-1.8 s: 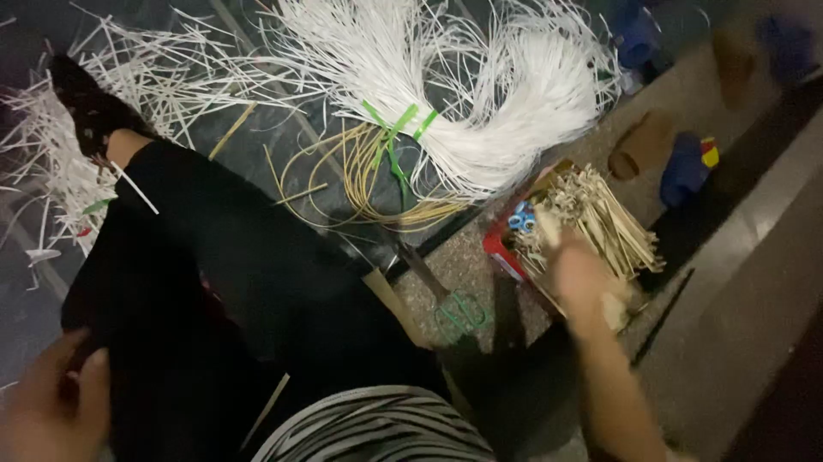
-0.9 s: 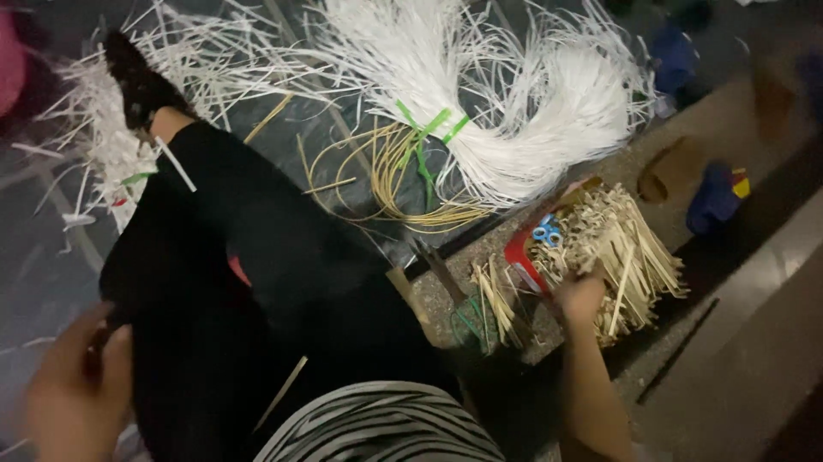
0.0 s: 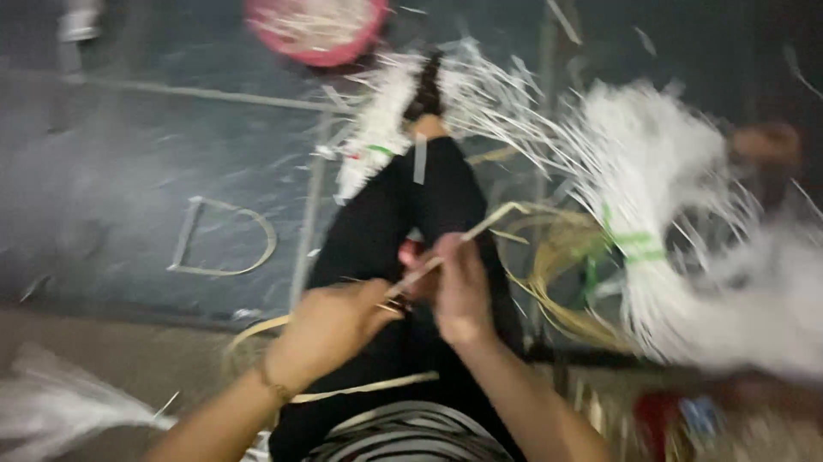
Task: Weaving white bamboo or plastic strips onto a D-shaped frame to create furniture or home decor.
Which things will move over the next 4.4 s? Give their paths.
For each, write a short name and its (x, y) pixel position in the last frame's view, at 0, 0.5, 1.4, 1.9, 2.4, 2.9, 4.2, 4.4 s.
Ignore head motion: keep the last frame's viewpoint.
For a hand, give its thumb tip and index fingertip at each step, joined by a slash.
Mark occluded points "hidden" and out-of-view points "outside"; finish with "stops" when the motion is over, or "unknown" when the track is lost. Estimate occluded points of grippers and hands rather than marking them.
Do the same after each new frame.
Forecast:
short bamboo crosspiece with bent ends: (453, 248) (372, 329) (430, 321) (417, 335) (411, 341) (404, 337) hidden hidden
long curved bamboo strip: (234, 349) (234, 349) (244, 371) (231, 344) (232, 342) (258, 318) hidden hidden
left hand: (397, 317)/(378, 302) (351, 312)/(353, 275) (314, 237)/(328, 228) (396, 286)/(414, 269) (404, 291)/(414, 284) (409, 303)/(415, 294) (373, 288)/(374, 287) (370, 301)/(372, 288)
right hand: (452, 240)/(435, 251) (382, 347)/(369, 332) (423, 318)/(416, 326) (407, 337)/(414, 342) (402, 341)/(406, 349) (393, 349)/(398, 354) (519, 234)/(512, 236) (406, 297)/(395, 285)

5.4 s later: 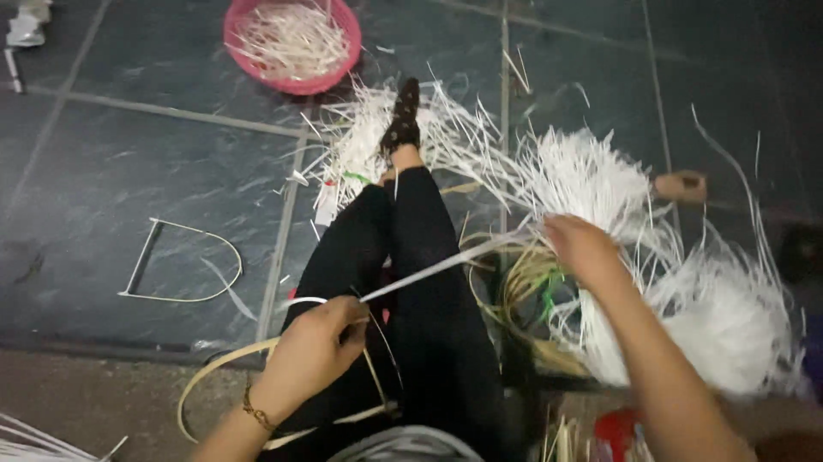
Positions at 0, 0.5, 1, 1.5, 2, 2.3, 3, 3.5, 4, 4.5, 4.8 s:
long curved bamboo strip: (183, 404) (186, 397) (192, 376) (198, 374) (203, 377) (201, 379) (200, 378) (203, 374) (211, 380) stops
long white weaving strip: (431, 269) (470, 285) (429, 249) (429, 249) (437, 241) (438, 261) (437, 273) (442, 277) (400, 202) (423, 204) (422, 232)
left hand: (361, 331)/(365, 315) (363, 317)/(364, 304) (369, 310)/(372, 299) (368, 313)/(370, 298) (380, 317)/(380, 306) (384, 323)/(383, 318) (385, 325)/(385, 322) (391, 325)/(391, 320) (383, 330)/(391, 318) stops
right hand: (545, 231)/(547, 219) (700, 296)/(695, 286) (442, 281)/(439, 263) (423, 294)/(413, 288) (419, 308)/(411, 302) (415, 323)/(411, 316) (413, 331)/(417, 318) (401, 337)/(401, 324) (408, 303)/(405, 297) (390, 355)/(386, 311) (394, 334)/(385, 326)

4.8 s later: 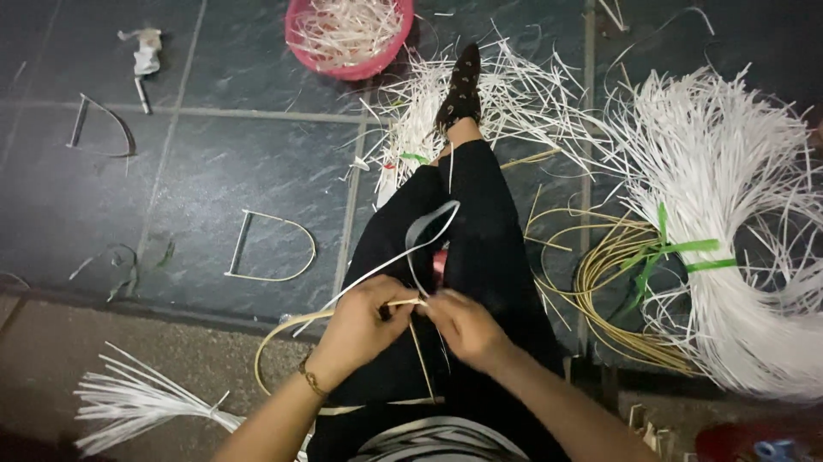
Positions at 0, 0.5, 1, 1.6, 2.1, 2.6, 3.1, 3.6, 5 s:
long curved bamboo strip: (259, 359) (257, 348) (268, 340) (260, 339) (256, 350) (249, 356) (254, 369) (253, 367) (244, 371)
long white weaving strip: (453, 205) (442, 196) (466, 194) (386, 223) (355, 258) (338, 274) (443, 323) (337, 283) (499, 257)
left hand: (410, 310)/(416, 297) (439, 313)/(432, 305) (448, 323)/(432, 319) (411, 304)/(421, 298) (413, 311)/(422, 303) (415, 300)/(423, 289) (425, 326)/(427, 318) (420, 321)/(425, 315) (402, 293)/(391, 289)
right hand: (431, 313)/(422, 305) (457, 294)/(450, 278) (434, 286)/(453, 292) (437, 309)/(430, 286) (427, 326)/(413, 324) (429, 327)/(433, 330) (422, 282)/(430, 284) (432, 316)/(434, 311) (552, 278)/(541, 279)

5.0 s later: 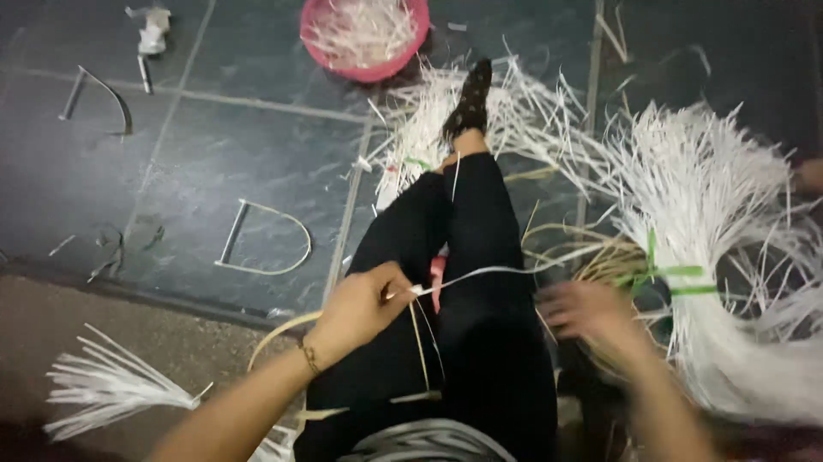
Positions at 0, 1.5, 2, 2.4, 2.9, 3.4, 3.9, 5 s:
short bamboo crosspiece with bent ends: (419, 344) (430, 347) (447, 311) (492, 336) (484, 301) (408, 260) (483, 391) (449, 303)
long curved bamboo strip: (251, 359) (269, 351) (276, 393) (306, 407) (286, 401) (264, 376) (338, 409) (290, 390)
long white weaving strip: (514, 269) (462, 284) (475, 179) (487, 222) (504, 291) (509, 344) (514, 357) (434, 319)
left hand: (415, 296)/(403, 291) (419, 316)/(424, 296) (404, 255)/(400, 267) (429, 300)/(437, 306) (417, 296)/(407, 284) (350, 260)/(338, 252) (408, 356)/(403, 339) (412, 299)/(402, 295)
right hand: (560, 295)/(547, 294) (479, 243)/(466, 250) (470, 291)/(458, 276) (454, 294)/(432, 277) (421, 344)/(415, 335) (672, 369)/(679, 365) (424, 315)/(434, 330) (458, 338)/(457, 346)

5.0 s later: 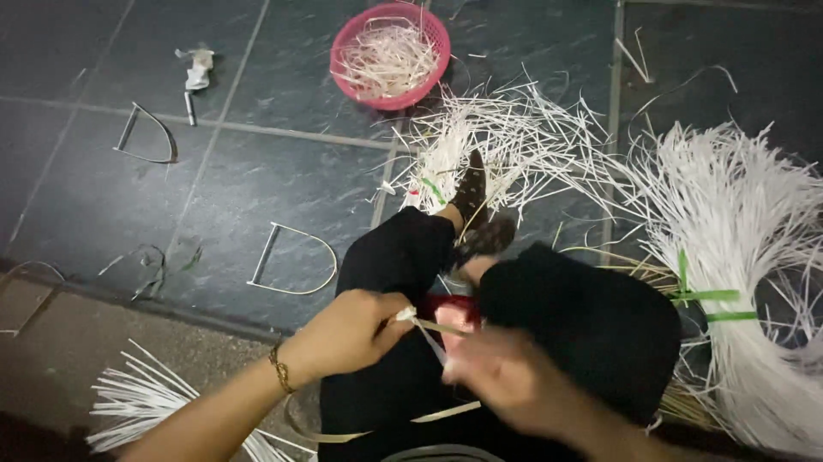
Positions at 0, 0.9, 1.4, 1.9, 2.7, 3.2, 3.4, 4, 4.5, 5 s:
short bamboo crosspiece with bent ends: (450, 331) (483, 375) (436, 339) (443, 314) (482, 398) (475, 402) (486, 362) (492, 412) (481, 382) (464, 457)
long curved bamboo strip: (291, 417) (294, 419) (277, 400) (277, 396) (326, 429) (318, 432) (289, 420) (290, 431) (284, 421) (296, 427)
long white weaving strip: (435, 346) (445, 338) (532, 419) (427, 359) (547, 367) (448, 330) (426, 400) (427, 376) (415, 376) (429, 426)
left hand: (412, 326)/(403, 322) (419, 356)/(411, 351) (404, 329)/(391, 330) (399, 309)/(386, 305) (409, 381)/(401, 366) (411, 382)/(406, 368) (415, 347)/(408, 342) (415, 385)/(410, 372) (401, 359)/(392, 353) (416, 442)/(407, 422)
right hand: (460, 367)/(459, 375) (460, 326)/(483, 336) (458, 337)/(455, 355) (464, 422)/(456, 410) (440, 335)/(454, 349) (464, 320)/(467, 345) (443, 440)/(425, 443) (441, 376)/(427, 372) (422, 399)/(413, 405) (448, 407)/(453, 410)

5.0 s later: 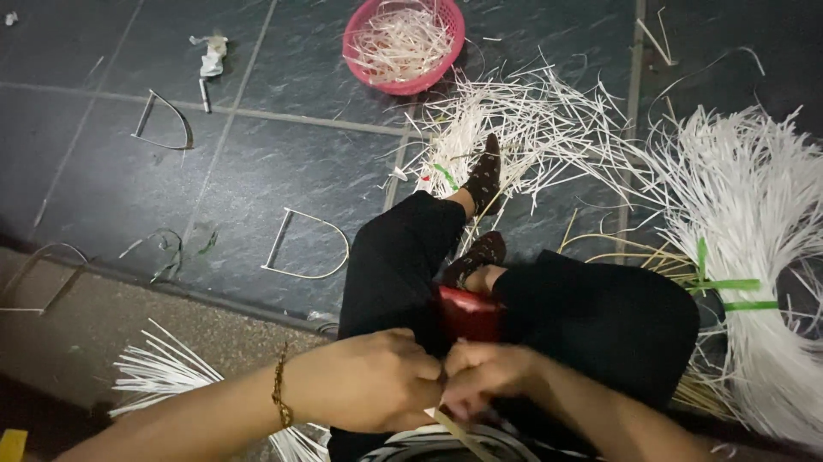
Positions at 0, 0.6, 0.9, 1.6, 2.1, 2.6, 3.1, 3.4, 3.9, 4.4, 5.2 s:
short bamboo crosspiece with bent ends: (469, 440) (482, 374) (494, 383) (466, 333) (484, 433) (503, 406) (500, 401) (497, 375) (489, 449) (496, 404) (503, 397)
long curved bamboo strip: (303, 412) (317, 418) (306, 416) (315, 423) (313, 383) (311, 343) (309, 345) (331, 415) (305, 371) (314, 360) (317, 342)
long white weaving strip: (435, 412) (460, 317) (437, 358) (455, 363) (448, 394) (451, 375) (558, 415) (447, 387) (460, 402) (460, 355) (456, 371)
left hand: (421, 426)/(413, 406) (421, 368)/(419, 356) (415, 360)/(414, 349) (410, 334)/(399, 327) (435, 416)/(421, 397) (431, 374)/(429, 364) (433, 380)/(428, 368) (430, 354)/(423, 350) (428, 415)/(421, 404) (435, 390)/(430, 376) (435, 373)/(432, 359)
right hand: (454, 394)/(459, 397) (480, 305)/(467, 303) (449, 363)/(441, 370) (485, 380)/(462, 375) (474, 379)/(469, 386) (460, 380)/(461, 369) (475, 357)/(460, 343) (474, 405)/(456, 413) (471, 374)/(472, 388) (487, 340)/(474, 335) (464, 389)/(456, 384)

